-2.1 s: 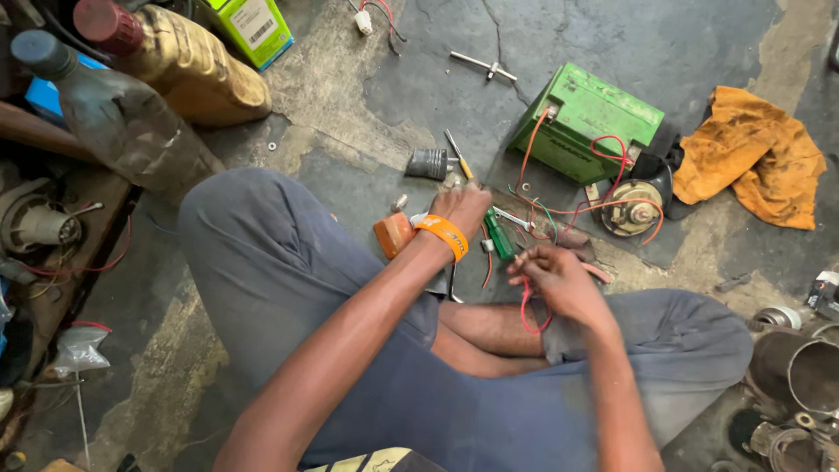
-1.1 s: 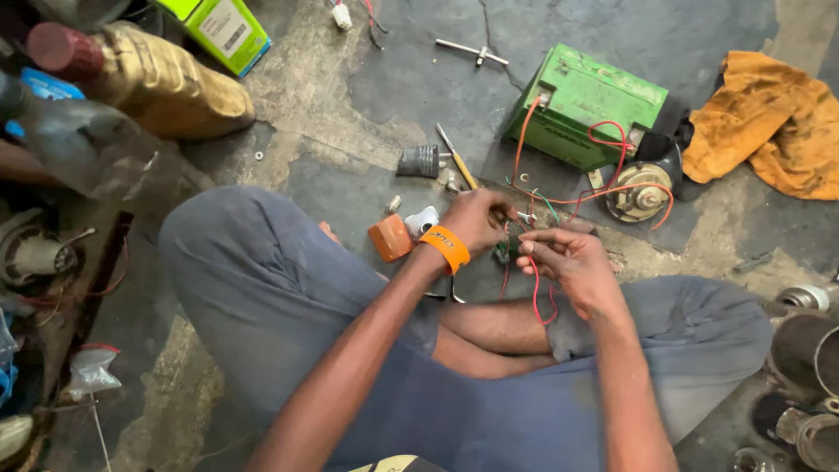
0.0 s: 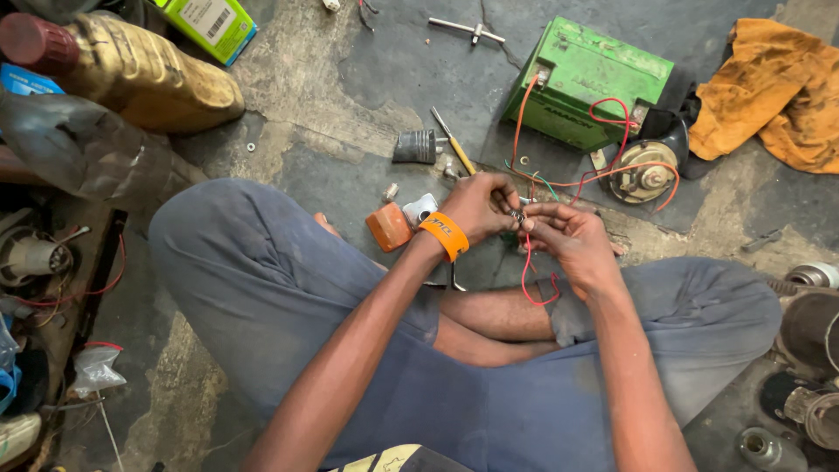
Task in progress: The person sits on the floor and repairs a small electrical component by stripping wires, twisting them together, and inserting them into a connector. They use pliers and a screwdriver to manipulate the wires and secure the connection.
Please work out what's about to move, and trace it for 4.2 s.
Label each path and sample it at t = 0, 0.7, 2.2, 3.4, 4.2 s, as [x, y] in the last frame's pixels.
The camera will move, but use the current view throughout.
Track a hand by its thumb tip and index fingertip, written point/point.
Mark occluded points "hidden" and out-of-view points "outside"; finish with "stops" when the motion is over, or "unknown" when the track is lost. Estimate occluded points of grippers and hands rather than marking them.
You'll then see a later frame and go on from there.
long red wire: [526, 288] [509, 290] [506, 286] [510, 289] [501, 275]
left hand: [513, 222]/[511, 206] [523, 224]/[521, 210] [523, 214]/[529, 191] [532, 211]/[522, 229] [515, 213]/[505, 231]
right hand: [529, 225]/[523, 212] [526, 228]/[517, 223] [532, 222]/[542, 214] [536, 227]/[548, 209] [520, 230]/[531, 218]

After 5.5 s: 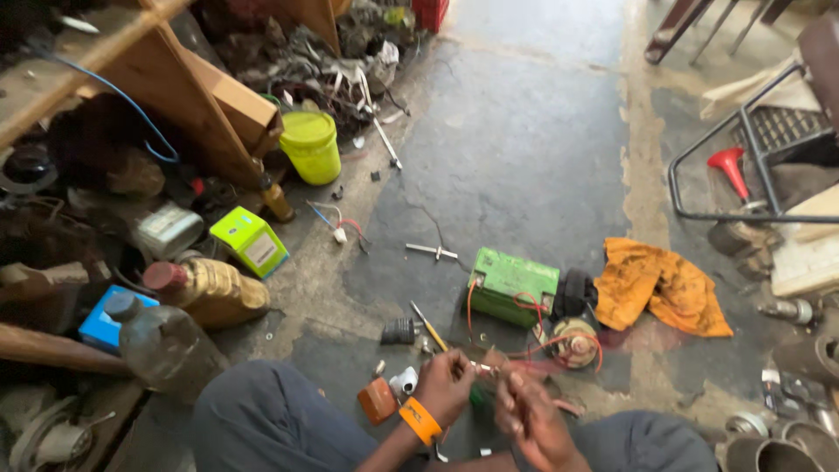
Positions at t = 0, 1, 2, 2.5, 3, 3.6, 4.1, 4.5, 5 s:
long red wire: hidden [535, 350] [523, 359] [526, 362] [532, 365] [548, 364] stops
short orange wire: hidden hidden [450, 411] [450, 411] [452, 409] [467, 388] [474, 400] [490, 396] [488, 393]
small metal bulb-like connector: hidden hidden [489, 390] [483, 389] [472, 385] [478, 363] stops
left hand: [476, 367]/[467, 375] [478, 370]/[470, 380] [441, 354]/[445, 348] [441, 363]/[441, 357] [441, 358]/[446, 356] [468, 367]/[464, 353] [475, 368]/[476, 355] [481, 351]/[481, 353] [476, 345]/[479, 348]
right hand: [520, 378]/[509, 390] [507, 411]/[489, 365] [493, 395]/[490, 385] [484, 392]/[485, 384] [477, 387]/[473, 380] [489, 372]/[484, 365] [490, 370]/[485, 362] [490, 368]/[488, 361] [493, 368]/[493, 358]

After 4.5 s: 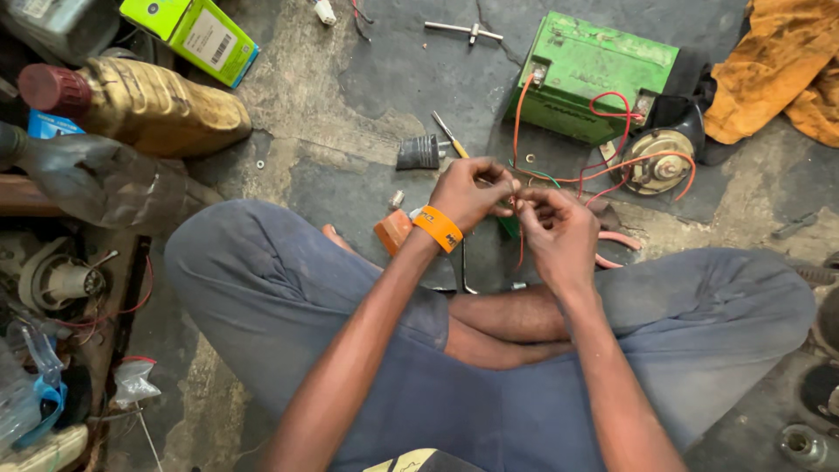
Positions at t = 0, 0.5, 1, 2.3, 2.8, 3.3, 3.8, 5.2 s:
short orange wire: [520, 239] [518, 234] [520, 204] [510, 226] [508, 223] [508, 222] [517, 229] [517, 237]
small metal bulb-like connector: [515, 197] [516, 195] [517, 186] [524, 189] [522, 189] [528, 189] stops
left hand: [514, 183]/[513, 185] [508, 175]/[512, 178] [509, 176]/[510, 175] [514, 178]/[516, 175] [515, 178]/[517, 176] [521, 184]/[513, 181] [518, 178]/[515, 173] [530, 177]/[525, 164]
right hand: [524, 204]/[522, 195] [528, 204]/[528, 192] [530, 206]/[527, 185] [540, 197]/[536, 191] [530, 199]/[527, 194] [537, 192]/[528, 194] [538, 189]/[532, 187] [543, 184]/[536, 183]

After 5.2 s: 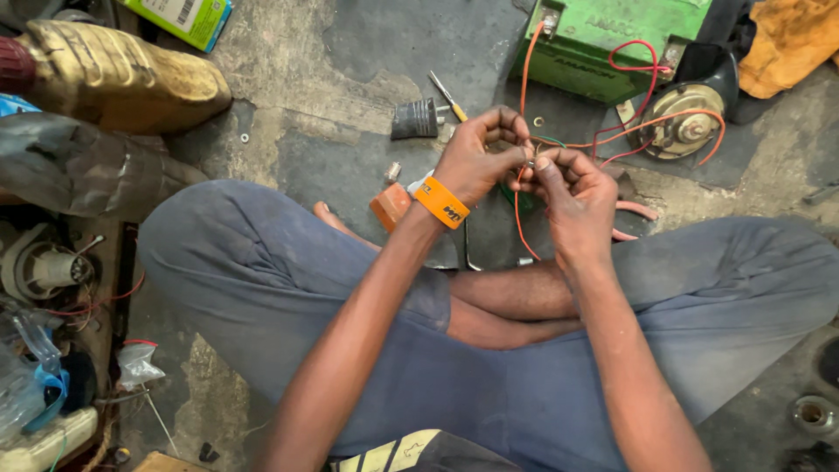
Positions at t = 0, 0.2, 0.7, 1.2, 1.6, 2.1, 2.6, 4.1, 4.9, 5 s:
long red wire: [620, 157] [620, 156] [620, 153] [620, 153] [617, 152] [541, 169] hidden hidden [572, 190] [572, 196]
short orange wire: [516, 216] [504, 219] [493, 224] [511, 215] [501, 212] [488, 208] [473, 212] [449, 229] [488, 202] hidden
left hand: [529, 151]/[524, 137] [529, 151]/[524, 139] [529, 164]/[526, 146] [533, 158]/[532, 146] [538, 163]/[533, 146] [535, 169]/[531, 155] [529, 161]/[531, 157] [529, 177]/[532, 174] stops
right hand: [543, 159]/[536, 158] [540, 162]/[537, 159] [535, 184]/[535, 154] [547, 173]/[550, 155] [551, 169]/[543, 164] [552, 174]/[541, 172] [542, 181]/[543, 162] [539, 192]/[536, 173] [541, 177]/[543, 177] [544, 177]/[538, 178]

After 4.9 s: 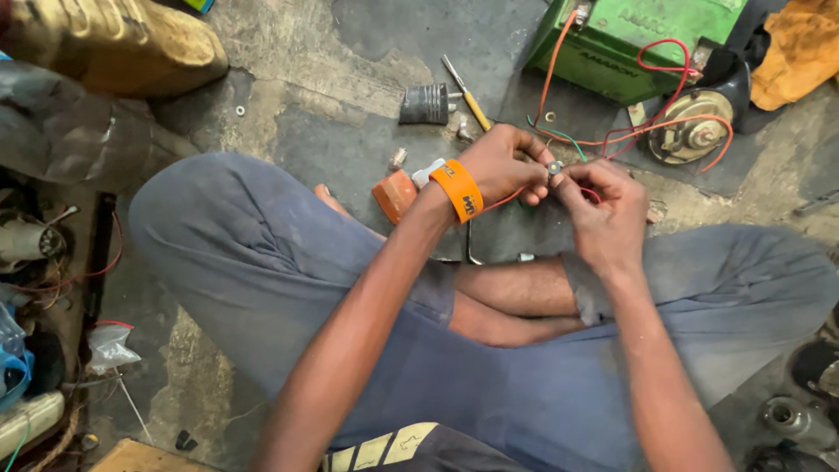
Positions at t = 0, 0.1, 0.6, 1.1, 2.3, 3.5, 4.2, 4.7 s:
long red wire: [590, 194] [594, 200] [614, 226] hidden [584, 225] [598, 228] [634, 232] [582, 235]
short orange wire: [502, 201] hidden hidden hidden hidden hidden [550, 219] [529, 189]
small metal bulb-like connector: [554, 168] [554, 172] [575, 179] [577, 164] [568, 168] [578, 175] [590, 165] [583, 165]
left hand: [548, 173]/[551, 172] [549, 177]/[551, 172] [554, 176]/[568, 165] [552, 167]/[554, 168] [558, 178]/[557, 162] [565, 174]/[567, 171] [570, 166]/[570, 161] [561, 164]/[556, 171]
right hand: [559, 179]/[561, 179] [562, 179]/[556, 179] [574, 186]/[566, 199] [576, 182]/[570, 174] [568, 182]/[572, 178] [572, 186]/[562, 194] [598, 183]/[575, 190] [572, 186]/[579, 178]

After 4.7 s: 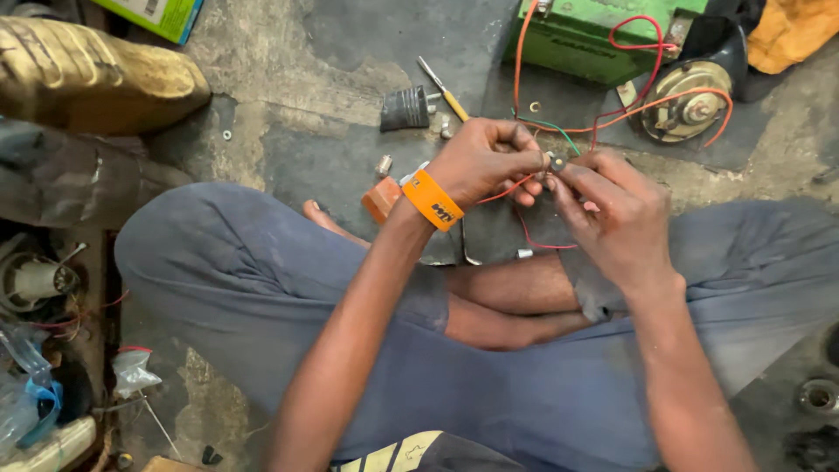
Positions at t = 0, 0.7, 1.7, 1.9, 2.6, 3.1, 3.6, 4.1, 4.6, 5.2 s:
long red wire: [544, 245] [544, 254] [512, 289] [518, 294] [515, 230] [515, 230] [515, 230] [512, 214] [549, 254] [466, 350]
short orange wire: [501, 194] [490, 230] [520, 166] [496, 167] [431, 169] [431, 169] [466, 126] [456, 168] [449, 219] [405, 239]
small metal bulb-like connector: [554, 164] [546, 163] [558, 176] [548, 183] [459, 105] [459, 105] [459, 105] [461, 142] [452, 206] [371, 238]
pink-handled pliers: [640, 195] [640, 195] [640, 195] [640, 195] [640, 195] [640, 195] [566, 213] [623, 180] [648, 290] [391, 286]
left hand: [542, 159]/[538, 167] [541, 170]/[538, 163] [548, 175]/[549, 164] [543, 185]/[543, 174] [313, 173]/[262, 135] [460, 339]/[429, 309] [460, 141]/[457, 131] [474, 140]/[471, 137] [467, 182]/[480, 181] [454, 196]/[476, 190]
right hand: [554, 181]/[559, 173] [553, 185]/[556, 189] [578, 171]/[583, 197] [571, 181]/[546, 200] [701, 271]/[832, 244] [758, 299]/[793, 289] [588, 218]/[618, 172] [667, 193]/[669, 174] [656, 277]/[638, 220] [628, 240]/[546, 184]

